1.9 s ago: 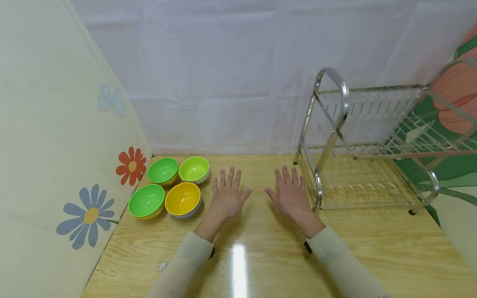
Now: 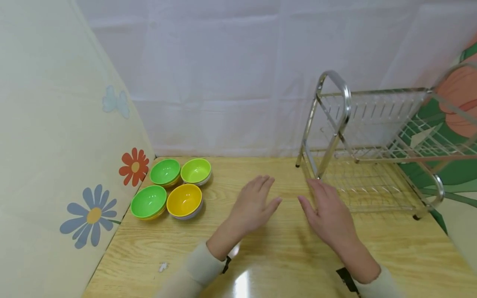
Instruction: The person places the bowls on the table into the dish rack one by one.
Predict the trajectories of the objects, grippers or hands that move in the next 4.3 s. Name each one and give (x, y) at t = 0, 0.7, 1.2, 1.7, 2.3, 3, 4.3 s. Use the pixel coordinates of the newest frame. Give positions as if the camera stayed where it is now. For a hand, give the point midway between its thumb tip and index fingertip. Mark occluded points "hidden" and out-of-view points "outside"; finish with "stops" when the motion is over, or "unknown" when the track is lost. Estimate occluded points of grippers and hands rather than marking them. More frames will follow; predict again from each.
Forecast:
chrome two-tier dish rack: (382, 149) (382, 149) (382, 149) (382, 149) (383, 151) (380, 150) (343, 153)
left hand: (279, 189) (300, 189) (317, 186) (324, 176) (325, 179) (326, 187) (285, 187)
right hand: (307, 190) (355, 184) (397, 180) (456, 180) (445, 173) (439, 169) (402, 173)

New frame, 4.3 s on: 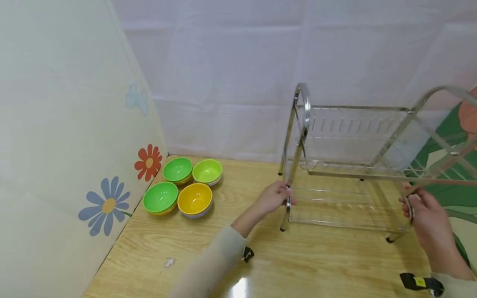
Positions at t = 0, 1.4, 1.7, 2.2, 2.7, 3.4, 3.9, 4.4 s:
chrome two-tier dish rack: (356, 165) (307, 160) (302, 160) stops
left hand: (295, 194) (247, 187) (243, 186) (239, 185) (238, 184) (224, 184) (203, 183) (184, 188)
right hand: (415, 190) (359, 188) (355, 188) (353, 189) (354, 193) (354, 191) stops

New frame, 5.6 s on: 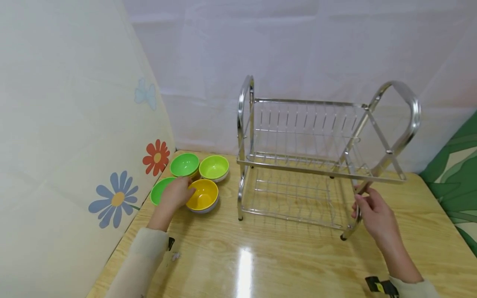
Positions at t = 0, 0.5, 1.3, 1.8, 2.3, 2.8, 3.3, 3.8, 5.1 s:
yellow plastic bowl: (202, 195) (202, 195) (198, 194) (197, 190) (198, 187) (201, 194) (206, 200) (220, 207) (267, 211)
left hand: (194, 188) (192, 189) (188, 183) (187, 178) (190, 178) (194, 181) (199, 183) (214, 187) (258, 192)
right hand: (362, 192) (362, 192) (361, 192) (362, 192) (363, 191) (367, 193) (368, 202) (333, 206) (294, 202)

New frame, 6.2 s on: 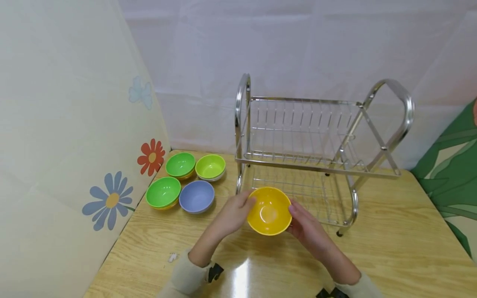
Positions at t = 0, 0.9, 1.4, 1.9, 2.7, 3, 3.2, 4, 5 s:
yellow plastic bowl: (269, 211) (287, 178) (281, 169) (274, 165) (271, 163) (269, 164) (269, 163) (272, 160) (263, 165)
left hand: (259, 196) (242, 185) stops
right hand: (289, 204) (303, 169) (290, 160) (282, 156) (277, 154) (276, 154) (275, 153) (277, 150) (266, 156)

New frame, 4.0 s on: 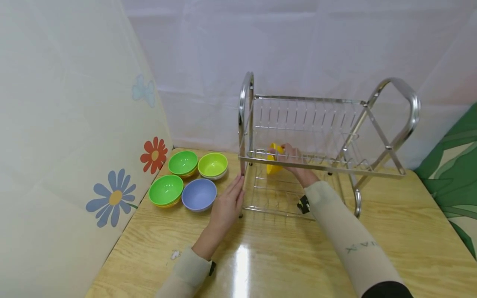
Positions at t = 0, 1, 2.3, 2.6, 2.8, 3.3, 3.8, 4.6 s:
yellow plastic bowl: (274, 159) (266, 164) stops
right hand: (279, 149) (269, 155) (270, 153) (273, 155) unknown

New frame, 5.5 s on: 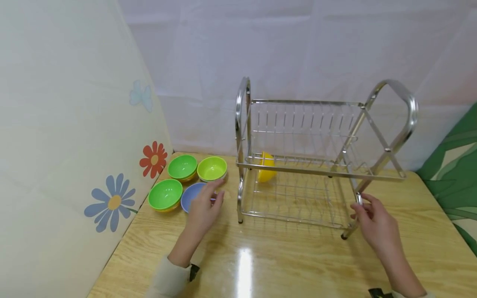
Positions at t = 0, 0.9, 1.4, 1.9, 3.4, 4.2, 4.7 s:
left hand: (224, 188) (189, 198) (187, 200) (186, 202) (184, 203) (186, 211) (189, 210)

